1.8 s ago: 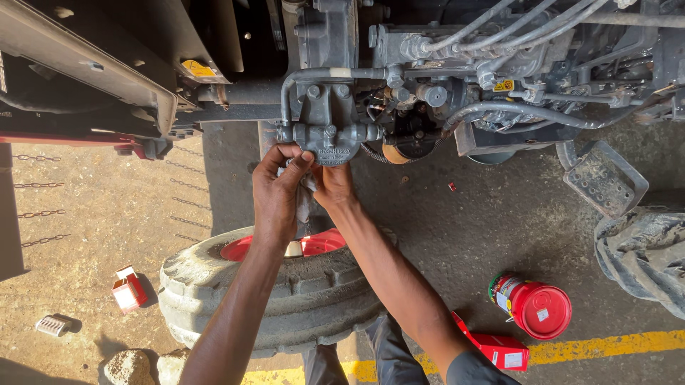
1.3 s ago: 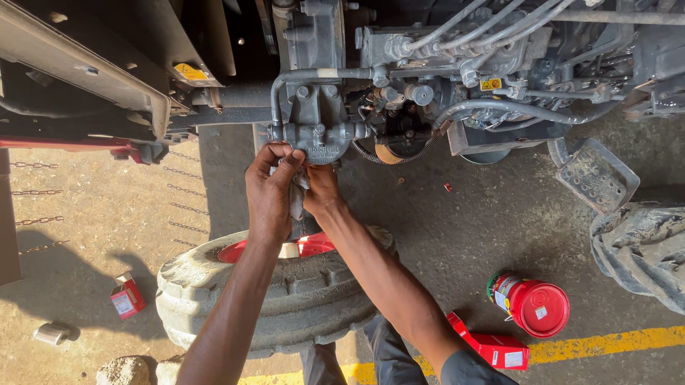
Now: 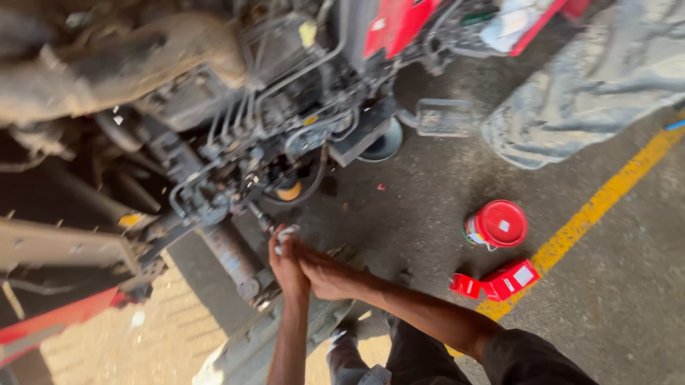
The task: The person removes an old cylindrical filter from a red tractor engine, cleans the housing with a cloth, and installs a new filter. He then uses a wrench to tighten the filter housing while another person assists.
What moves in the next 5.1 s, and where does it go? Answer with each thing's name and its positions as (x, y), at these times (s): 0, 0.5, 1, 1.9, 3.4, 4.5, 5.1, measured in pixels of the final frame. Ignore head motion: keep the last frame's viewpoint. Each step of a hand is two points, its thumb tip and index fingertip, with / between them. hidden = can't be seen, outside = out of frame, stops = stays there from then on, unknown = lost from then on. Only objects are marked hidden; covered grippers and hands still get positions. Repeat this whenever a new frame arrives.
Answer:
small white wiping cloth: (285, 237) (519, 172) (546, 166) (542, 28) outside (510, 84) (518, 54)
gray metal filter canister: hidden hidden hidden hidden (519, 7) (493, 62) (474, 77)
left hand: (285, 234)/(283, 222) (526, 189)/(510, 166) (569, 149)/(574, 146) outside outside/(497, 0) (474, 57)/(471, 59) (455, 67)/(453, 68)
right hand: (304, 273)/(282, 242) (526, 178)/(492, 167) (502, 185)/(498, 165) (554, 11)/(540, 23) outside (515, 91)/(511, 80) (535, 83)/(524, 68)

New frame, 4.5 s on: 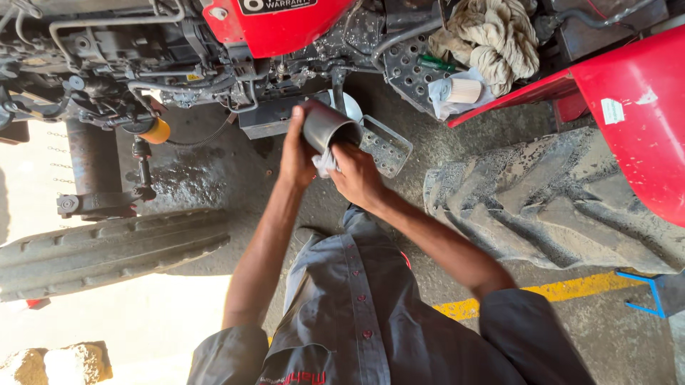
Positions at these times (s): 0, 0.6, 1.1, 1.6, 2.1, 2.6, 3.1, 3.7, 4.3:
small white wiping cloth: (324, 163) (338, 136) (337, 150) (315, 159) (325, 146) (333, 135) (316, 157) (312, 158) (309, 154)
gray metal filter canister: (330, 127) (313, 131) (314, 144) (301, 124) (326, 126) (310, 124) stops
left hand: (292, 112)/(316, 111) (283, 110)/(302, 109) (290, 115)/(302, 121) (274, 110)/(300, 107) (310, 108)/(308, 110) (293, 103)/(298, 106) (281, 104)/(290, 106) (279, 96)/(289, 100) (279, 103)/(296, 101)
right hand: (327, 172)/(327, 159) (345, 177)/(331, 156) (350, 179)/(332, 165) (317, 175)/(302, 154) (334, 161)/(331, 156) (333, 162)/(321, 148) (327, 169)/(312, 146) (324, 169)/(314, 143) (328, 168)/(318, 147)

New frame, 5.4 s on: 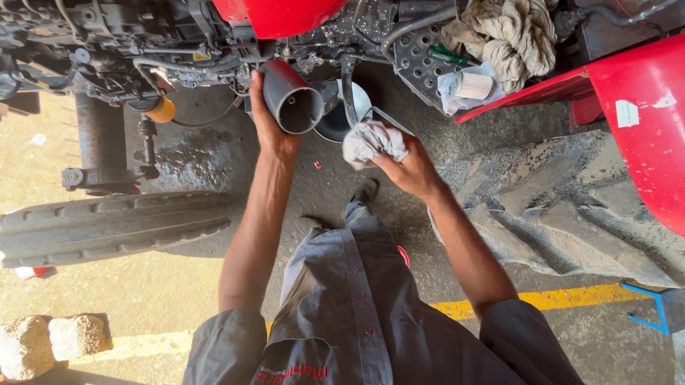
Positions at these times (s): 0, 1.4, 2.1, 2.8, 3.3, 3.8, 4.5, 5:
small white wiping cloth: (370, 143) (379, 103) (492, 98) hidden hidden hidden hidden hidden
gray metal filter canister: (291, 97) (344, 120) (382, 85) (309, 88) (187, 154) (116, 165) outside outside
white pleated filter element: (474, 86) (474, 86) (431, 84) (361, 81) (195, 152) (104, 160) outside outside
left hand: (252, 76)/(278, 69) (313, 96)/(355, 94) (362, 56)/(381, 63) (270, 82)/(306, 68) (144, 154)/(185, 134) (70, 176)/(105, 151) outside/(4, 147) outside
right hand: (372, 155)/(363, 140) (369, 112)/(367, 106) (461, 89)/(460, 63) (385, 91)/(377, 52) (224, 174)/(225, 114) (150, 182)/(119, 129) outside outside

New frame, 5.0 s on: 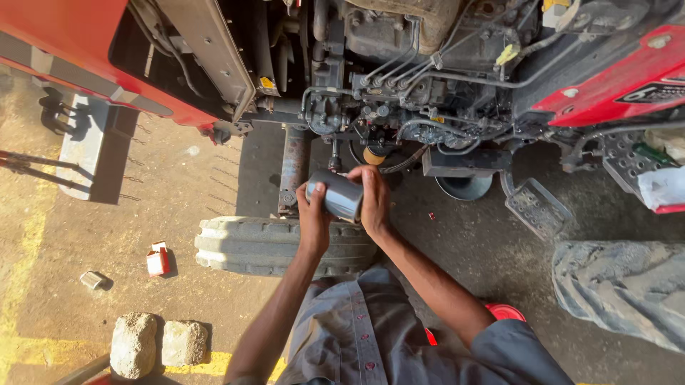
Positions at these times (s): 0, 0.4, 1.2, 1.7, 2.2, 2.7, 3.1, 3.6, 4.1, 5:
small white wiping cloth: hidden hidden (296, 247) (280, 249) stops
gray metal filter canister: (336, 196) (333, 199) (357, 182) (310, 184) (321, 145) (324, 135) stops
white pleated filter element: (361, 205) (352, 208) (324, 189) (313, 182) (325, 141) hidden hidden hidden hidden hidden
left hand: (316, 187)/(314, 181) (305, 185)/(320, 182) (293, 245)/(287, 239) (284, 175)/(306, 171) (299, 148)/(317, 144) (306, 137)/(323, 130) (305, 132)/(323, 127) (311, 139)/(320, 130) (312, 140)/(318, 130) (317, 146)/(313, 133)
right hand: (369, 171)/(354, 172) (365, 164)/(364, 145) (376, 179)/(365, 154) (311, 169)/(302, 143) (320, 116)/(320, 113) (321, 115)/(320, 113) (320, 116)/(320, 113) (320, 116)/(317, 110) (316, 115)/(317, 111) (317, 117)/(324, 113)

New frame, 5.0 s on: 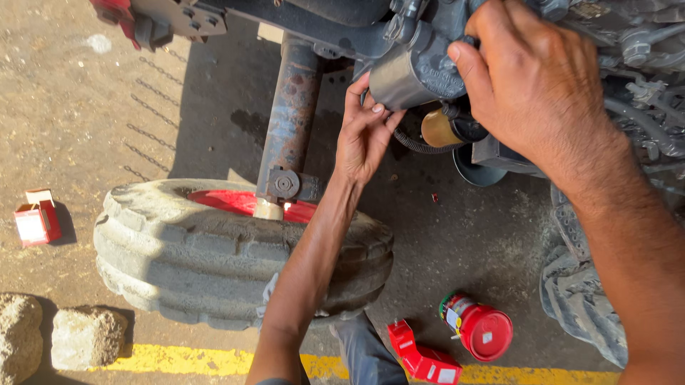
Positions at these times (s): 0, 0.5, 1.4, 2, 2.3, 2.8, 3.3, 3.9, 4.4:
gray metal filter canister: (398, 79) (397, 81) (404, 82) (406, 80) (405, 82) (410, 82) (410, 82) (408, 81) (413, 85)
filter housing center bolt: (467, 45) (462, 45) (448, 61) (447, 60) (447, 59) (459, 60) (454, 57) hidden hidden
left hand: (378, 111)/(371, 78) (377, 104)/(378, 72) (368, 88)/(395, 90) (373, 96)/(391, 72) (371, 97)/(390, 77) (372, 98)/(387, 75) (373, 100)/(387, 74) (364, 91)/(392, 85) (368, 94)/(394, 85)
right hand: (459, 50)/(487, 42) (460, 53)/(471, 35) (453, 44)/(481, 35) (455, 44)/(485, 29) (450, 50)/(479, 39) (464, 51)/(489, 37) (451, 43)/(481, 35) (448, 50)/(477, 53) (448, 46)/(473, 52)

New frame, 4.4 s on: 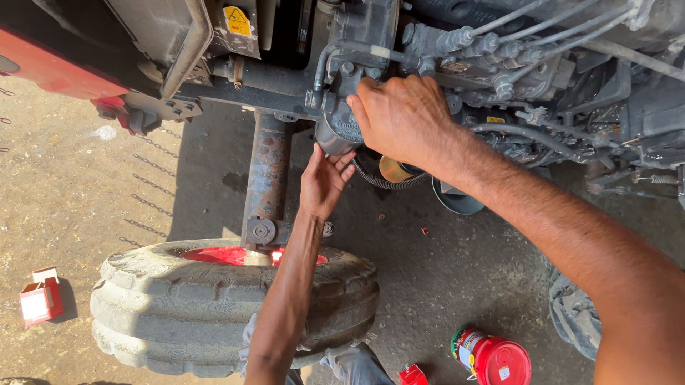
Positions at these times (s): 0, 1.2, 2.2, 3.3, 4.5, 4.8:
small white wiping cloth: (248, 338) (248, 338) (296, 342) outside outside outside
gray metal filter canister: (333, 136) (337, 140) (366, 140) hidden hidden hidden
left hand: (316, 146)/(338, 137) (316, 147)/(337, 136) (293, 350)/(307, 330) outside outside outside
right hand: (352, 106)/(375, 107) (348, 106)/(372, 106) (407, 333)/(407, 344) outside outside outside

